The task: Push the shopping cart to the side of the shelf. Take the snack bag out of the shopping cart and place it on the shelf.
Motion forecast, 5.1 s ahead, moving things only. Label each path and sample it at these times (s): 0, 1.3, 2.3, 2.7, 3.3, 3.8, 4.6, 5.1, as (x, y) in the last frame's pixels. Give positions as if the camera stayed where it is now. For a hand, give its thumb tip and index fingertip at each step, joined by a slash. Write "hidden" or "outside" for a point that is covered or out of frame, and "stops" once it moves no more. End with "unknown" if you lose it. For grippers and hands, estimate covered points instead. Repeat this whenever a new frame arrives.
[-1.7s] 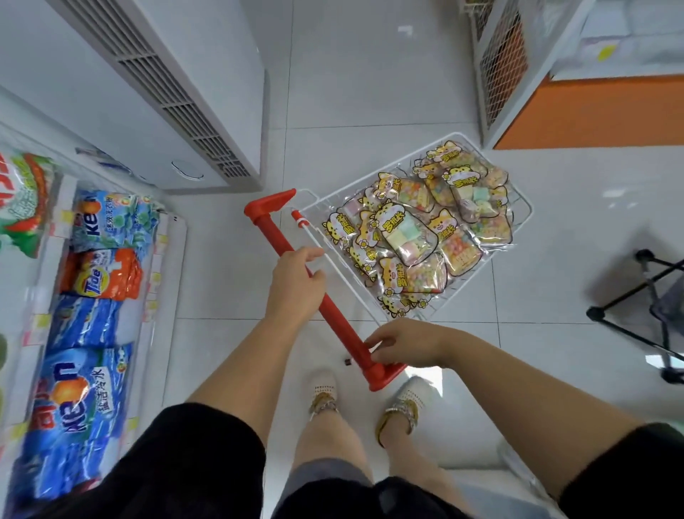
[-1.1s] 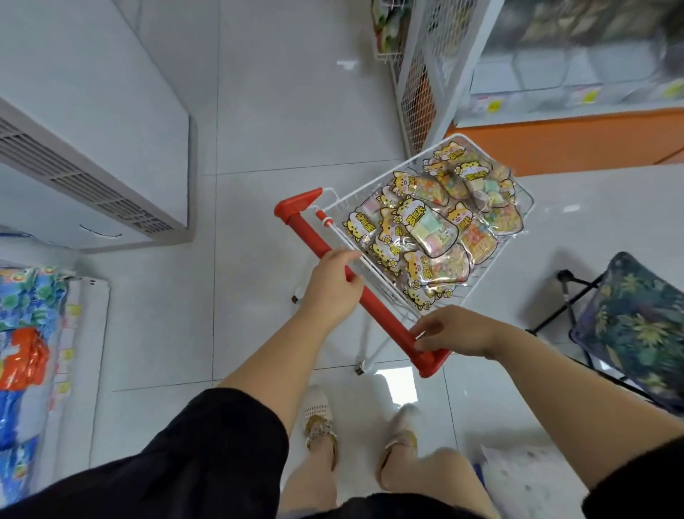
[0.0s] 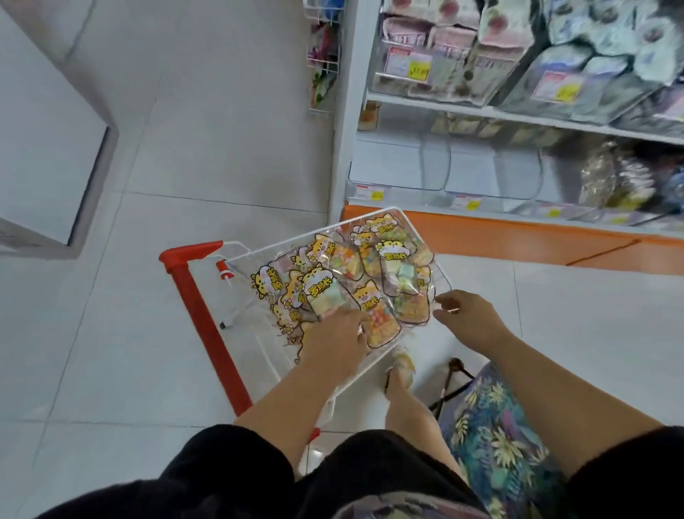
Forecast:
white wire shopping cart with red handle: (333, 294) (326, 278) (388, 300) stops
green marshmallow snack bag: (326, 294) (326, 294) (326, 294) (219, 281) (255, 256) (436, 196) (548, 146) (541, 145)
pastel marshmallow snack bag: (397, 266) (397, 266) (397, 266) (285, 197) (321, 199) (449, 171) (547, 141) (537, 144)
left hand: (362, 330)/(367, 320) (370, 314)/(366, 307) (357, 244)/(329, 243) (345, 262)/(319, 258) (340, 280)/(312, 276) (504, 205)/(484, 192) (573, 162)/(568, 152) (548, 150)/(534, 132)
right hand: (435, 314)/(436, 304) (402, 241)/(388, 232) (373, 246)/(344, 215) (358, 242)/(342, 222) (399, 247)/(391, 234) (507, 228)/(514, 212) (582, 164)/(587, 144) (572, 140)/(578, 132)

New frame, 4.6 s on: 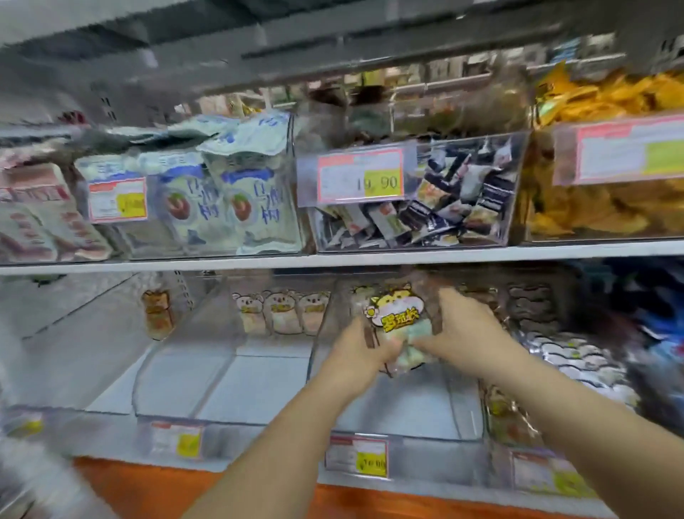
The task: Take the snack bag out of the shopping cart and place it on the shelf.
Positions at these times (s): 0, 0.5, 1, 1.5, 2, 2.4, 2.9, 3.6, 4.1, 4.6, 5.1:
green marshmallow snack bag: (395, 332) (417, 335) (417, 327) (412, 306) stops
pastel marshmallow snack bag: (402, 327) (416, 335) (417, 326) (412, 309) stops
left hand: (399, 346)/(390, 331) (418, 341)/(396, 320) (412, 337)/(389, 325) (361, 336)/(357, 313) outside outside outside outside outside unknown
right hand: (404, 347)/(417, 314) (429, 319)/(429, 305) (431, 310)/(424, 300) (397, 338)/(391, 326) outside outside outside outside/(10, 405) outside outside outside

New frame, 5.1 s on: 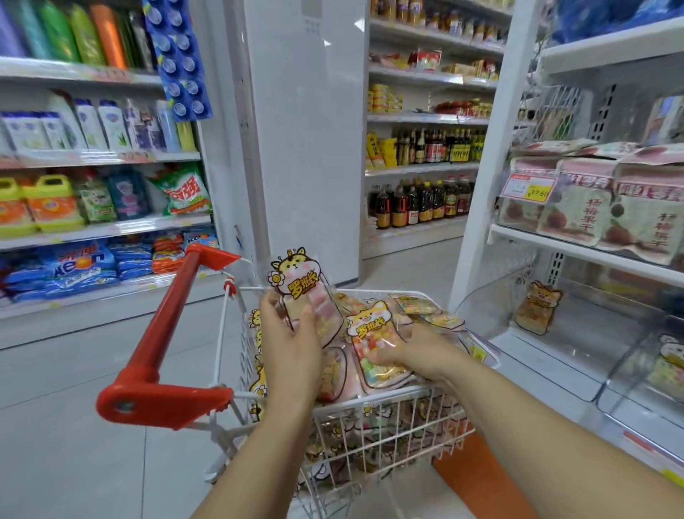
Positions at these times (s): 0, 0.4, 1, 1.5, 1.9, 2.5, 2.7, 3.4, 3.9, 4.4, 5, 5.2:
pink marshmallow snack bag: (308, 297) (368, 305) outside outside outside outside outside outside outside hidden hidden hidden
orange fox candy bag: (375, 342) (477, 311) outside outside outside outside outside outside outside (594, 321) (601, 338) (605, 335)
left hand: (307, 301)/(284, 279) (360, 299)/(343, 275) outside outside outside outside outside outside outside (577, 326)/(575, 319) (582, 348)/(582, 341) (586, 337)/(579, 332)
right hand: (365, 356)/(388, 332) (468, 320)/(462, 314) outside outside outside outside outside outside outside (606, 316)/(611, 311) (631, 321)/(631, 315) (635, 322)/(631, 320)

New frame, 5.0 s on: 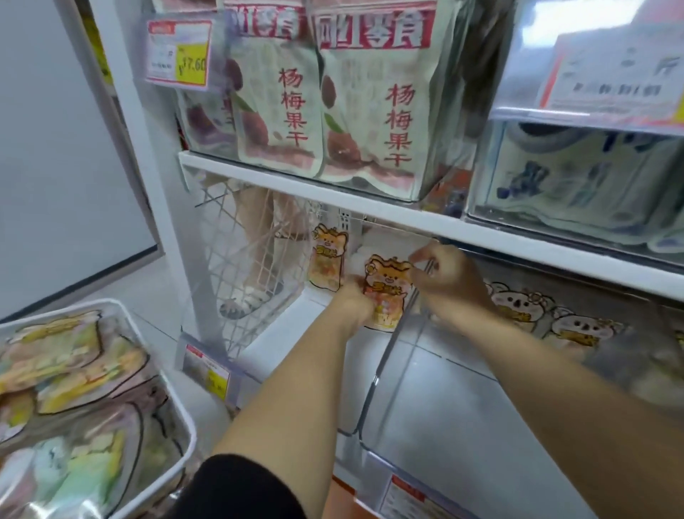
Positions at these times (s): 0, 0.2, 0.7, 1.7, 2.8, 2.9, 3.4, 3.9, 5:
orange fox candy bag: (385, 292) (390, 285) (394, 282) (390, 287) stops
orange fox candy bag: (51, 348) (51, 348) (51, 348) (51, 348) (51, 348) (51, 348) (83, 368) (132, 314) (169, 341)
orange fox candy bag: outside outside outside outside outside outside outside outside (121, 375)
left hand: (371, 306)/(373, 294) (377, 287)/(372, 280) (393, 294)/(367, 279) (354, 310)/(354, 285) (108, 487)/(106, 405) (99, 485)/(107, 412) (18, 437)/(25, 394) (53, 463)/(67, 410) (140, 355)/(85, 275)
right hand: (409, 266)/(409, 259) (414, 266)/(410, 263) (413, 265)/(409, 269) (382, 307)/(371, 297) (116, 388)/(113, 364) (90, 396)/(76, 332) (99, 405)/(87, 352) (182, 316)/(153, 307) (187, 375)/(185, 337)

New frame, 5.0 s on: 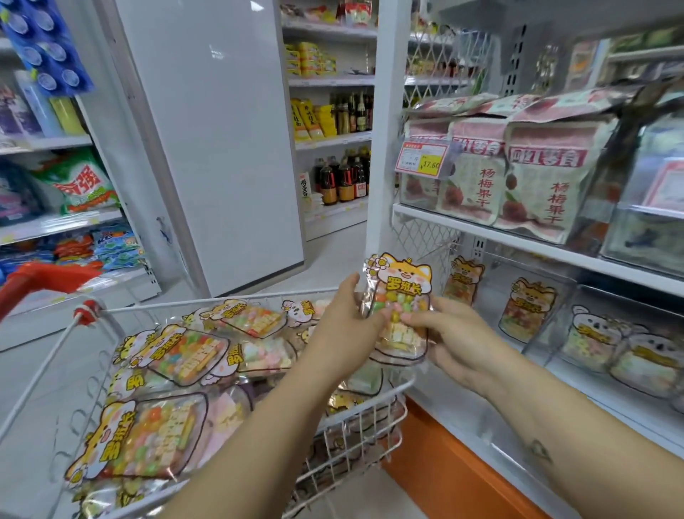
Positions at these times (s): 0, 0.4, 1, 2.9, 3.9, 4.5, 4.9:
orange fox candy bag: (399, 305) (478, 286) (483, 297) (489, 299) (493, 300) (491, 298) (492, 293)
orange fox candy bag: (393, 310) (476, 283) (477, 291) (487, 293) (491, 294) (490, 292) hidden
left hand: (389, 308)/(358, 265) (468, 307)/(450, 266) (465, 292)/(460, 284) (502, 331)/(463, 272) (503, 322)/(466, 273) (487, 323)/(458, 276) (464, 332)/(453, 307)
right hand: (399, 328)/(394, 309) (476, 297)/(483, 287) (494, 290)/(497, 282) (537, 292)/(536, 294) (542, 285)/(541, 284) (529, 289)/(530, 282) (460, 330)/(453, 315)

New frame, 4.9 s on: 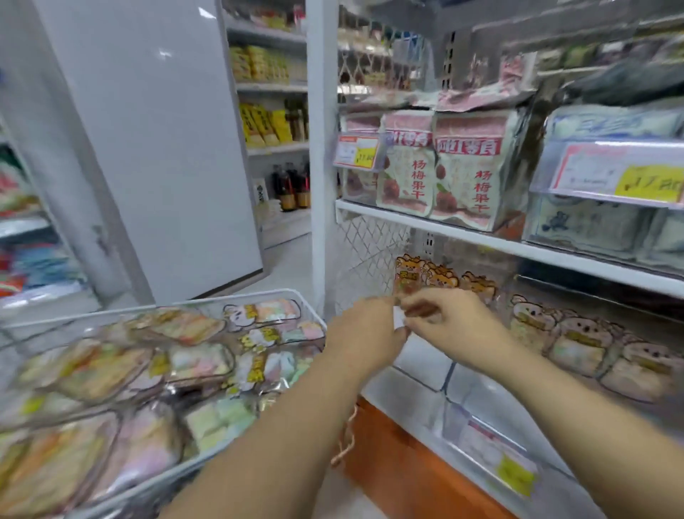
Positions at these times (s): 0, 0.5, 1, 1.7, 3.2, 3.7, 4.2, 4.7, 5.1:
pink and green marshmallow snack bags: (273, 367) (273, 367) (287, 365) (313, 322) (417, 350) outside outside outside outside
left hand: (409, 327)/(399, 303) (227, 380)/(224, 327) (224, 393)/(221, 347) (194, 378)/(213, 358) (406, 343)/(387, 320) outside outside outside outside
right hand: (404, 324)/(398, 311) (303, 360)/(282, 319) (284, 413)/(276, 340) (304, 355)/(297, 306) (423, 346)/(420, 307) outside outside outside outside

